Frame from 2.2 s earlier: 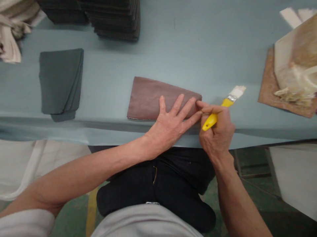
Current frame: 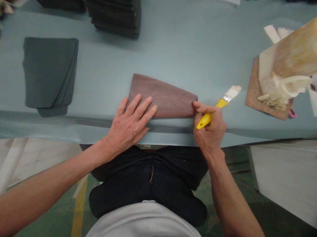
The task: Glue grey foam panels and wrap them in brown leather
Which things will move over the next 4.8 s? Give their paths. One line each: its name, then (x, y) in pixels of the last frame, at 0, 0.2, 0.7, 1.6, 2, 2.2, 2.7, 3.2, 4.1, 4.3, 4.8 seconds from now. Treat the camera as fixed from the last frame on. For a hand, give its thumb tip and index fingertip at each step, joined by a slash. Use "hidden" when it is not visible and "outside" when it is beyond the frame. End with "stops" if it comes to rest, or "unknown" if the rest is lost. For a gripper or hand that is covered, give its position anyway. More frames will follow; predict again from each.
yellow-handled glue brush: (220, 105) (220, 105) (235, 104) (200, 115) (201, 117) (203, 116) (169, 118) (187, 119) (202, 117) stops
left hand: (146, 127)/(156, 107) (143, 125)/(151, 107) (143, 125)/(149, 106) (142, 124)/(147, 105) (139, 123)/(143, 103) stops
right hand: (199, 112)/(197, 111) (199, 112)/(197, 111) (199, 112)/(203, 110) (169, 123)/(173, 120) (170, 123)/(174, 120) (171, 123)/(176, 119) (142, 132)/(144, 126) (158, 128)/(161, 125) (170, 124)/(174, 121) stops

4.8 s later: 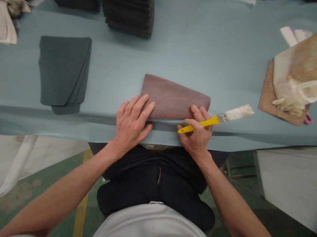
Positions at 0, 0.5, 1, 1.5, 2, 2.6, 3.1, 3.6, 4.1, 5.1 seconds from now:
yellow-handled glue brush: (215, 120) (215, 120) (213, 121) (210, 121) (209, 121) (212, 116) (190, 90) (204, 88) (204, 89) (233, 98)
brown leather and grey foam panel: (173, 99) (173, 99) (173, 101) (174, 100) (172, 100) (173, 101) (171, 100) (167, 102) (170, 101) (174, 102)
left hand: (149, 123)/(153, 104) (149, 123)/(153, 104) (144, 124)/(140, 102) (176, 114)/(179, 93) (173, 113)/(172, 89) (168, 97)/(162, 77) (165, 94)/(163, 77) (166, 95)/(163, 77) (173, 106)/(178, 88) (171, 88)/(165, 74)
right hand: (179, 124)/(184, 121) (179, 124)/(184, 122) (178, 124)/(183, 122) (179, 124)/(182, 122) (179, 124)/(181, 122) (183, 124)/(187, 119) (167, 104)/(169, 95) (179, 102)/(181, 95) (182, 102)/(184, 94) (206, 106)/(211, 102)

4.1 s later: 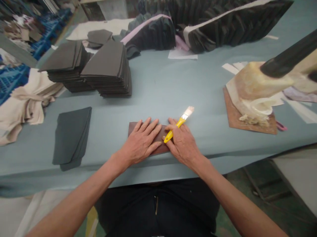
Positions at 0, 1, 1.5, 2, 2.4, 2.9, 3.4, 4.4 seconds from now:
yellow-handled glue brush: (179, 124) (203, 127) (203, 124) (207, 116) (205, 116) (207, 110) (192, 112) (168, 124)
brown leather and grey foam panel: (156, 138) (158, 138) (158, 138) (160, 136) (162, 134) (161, 131) (114, 107) (84, 47)
grey foam panel: hidden hidden hidden hidden (174, 144) (174, 144) (174, 144) (152, 137)
left hand: (158, 141)/(160, 126) (154, 128)/(148, 116) (150, 128)/(148, 117) (153, 141)/(148, 123) (167, 156)/(155, 123) (158, 142)/(159, 122) (108, 116)/(117, 124) (77, 32)/(80, 36)
right hand: (165, 137)/(165, 130) (185, 137)/(187, 133) (185, 134)/(187, 133) (186, 126)/(191, 124) (186, 121)/(191, 117) (186, 113)/(191, 110) (168, 120)/(176, 119) (155, 132)/(156, 134)

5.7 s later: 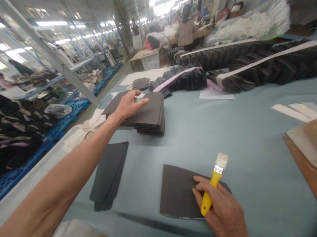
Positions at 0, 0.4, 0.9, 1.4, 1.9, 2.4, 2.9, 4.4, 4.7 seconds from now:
yellow-handled glue brush: (214, 182) (214, 181) (215, 181) (211, 164) (203, 174) (192, 113) (166, 95) (168, 110) (174, 110)
grey foam panel: (191, 193) (190, 192) (191, 192) (184, 183) (184, 189) (187, 186) stops
left hand: (148, 102)/(142, 95) (147, 128)/(147, 101) (139, 127)/(140, 102) (135, 113)/(134, 108) (140, 113)/(139, 108) (143, 100)/(140, 104) (148, 97)/(145, 98) unknown
right hand: (199, 188)/(198, 191) (199, 187)/(198, 191) (199, 188)/(198, 191) (190, 172)/(193, 170) (192, 185)/(191, 185) (180, 125)/(181, 125) (168, 103)/(162, 103) (158, 125)/(164, 120) (163, 128)/(169, 121)

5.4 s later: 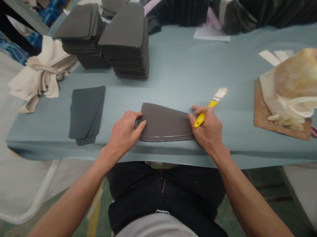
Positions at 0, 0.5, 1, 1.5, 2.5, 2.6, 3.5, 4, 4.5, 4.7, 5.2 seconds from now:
yellow-handled glue brush: (212, 106) (212, 110) (211, 110) (212, 110) (204, 109) (203, 109) (183, 106) (185, 107) (185, 122) (178, 130) (160, 129)
left hand: (143, 122)/(141, 117) (151, 140)/(142, 118) (151, 140)/(146, 125) (150, 141)/(146, 128) (150, 142)/(147, 135) (150, 142)/(147, 136) (149, 142)/(147, 137) (153, 120)/(160, 118) (151, 117)/(160, 121) stops
right hand: (191, 116)/(195, 113) (195, 119)/(195, 116) (194, 121)/(194, 116) (190, 125)/(194, 119) (189, 126)/(189, 118) (188, 127)/(189, 118) (171, 124)/(170, 119) (171, 125)/(170, 118) (198, 120)/(188, 117) (180, 120)/(173, 126) (156, 122)/(158, 129)

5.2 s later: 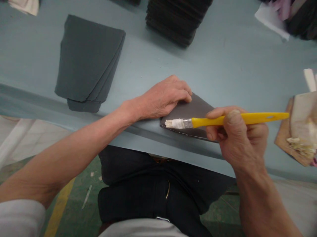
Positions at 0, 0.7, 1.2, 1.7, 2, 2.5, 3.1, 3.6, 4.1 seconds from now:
yellow-handled glue brush: (223, 120) (211, 174) (190, 171) (192, 174) (179, 166) (195, 172) (217, 176) (237, 178) (259, 180)
grey foam panel: (195, 113) (195, 118) (196, 118) (196, 118) (196, 116) (199, 115) (201, 115) (200, 115) (197, 115)
left hand: (180, 99)/(189, 109) (180, 99)/(188, 108) (181, 99)/(188, 108) (180, 99)/(188, 107) (180, 99)/(189, 107) (180, 100)/(190, 105) (183, 99)/(192, 104) (180, 100)/(193, 103) (179, 99)/(191, 101)
right hand: (229, 109)/(206, 118) (191, 161)/(187, 158) (179, 161)/(171, 158) (183, 162)/(174, 161) (169, 157)/(163, 155) (188, 163)/(180, 160) (208, 167)/(204, 165) (227, 170)/(225, 168) (246, 170)/(246, 167)

